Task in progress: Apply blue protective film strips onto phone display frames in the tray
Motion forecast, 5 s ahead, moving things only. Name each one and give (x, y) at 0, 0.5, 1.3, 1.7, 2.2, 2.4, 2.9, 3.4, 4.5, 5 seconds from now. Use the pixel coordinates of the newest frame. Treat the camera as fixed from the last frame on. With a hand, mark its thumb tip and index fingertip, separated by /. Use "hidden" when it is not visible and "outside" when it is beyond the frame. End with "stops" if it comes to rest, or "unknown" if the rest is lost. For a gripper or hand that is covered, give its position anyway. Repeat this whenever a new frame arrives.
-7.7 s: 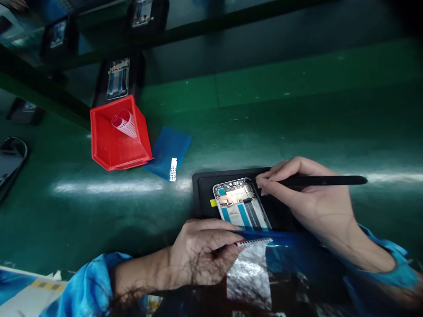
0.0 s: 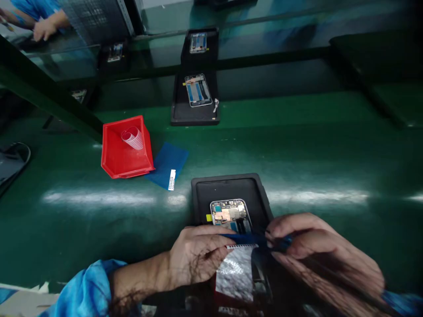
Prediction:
black tweezers: (327, 273) (313, 270) (302, 276) (304, 274) (312, 243) (315, 233) (321, 210) (306, 209) (306, 213) (307, 217)
right hand: (286, 255)/(288, 262) (288, 263)/(278, 274) (272, 258)/(268, 274) (273, 261)/(274, 278) unknown

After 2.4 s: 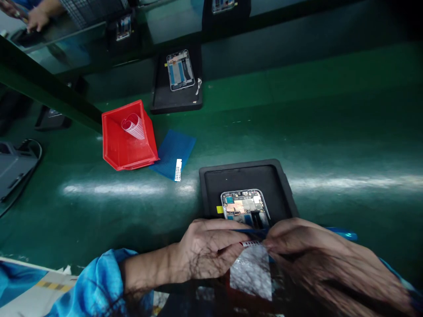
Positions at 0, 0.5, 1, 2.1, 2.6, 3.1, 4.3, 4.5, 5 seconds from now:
black tweezers: (359, 233) (369, 204) (345, 202) (344, 207) (347, 212) hidden (377, 247) (352, 203) (326, 194)

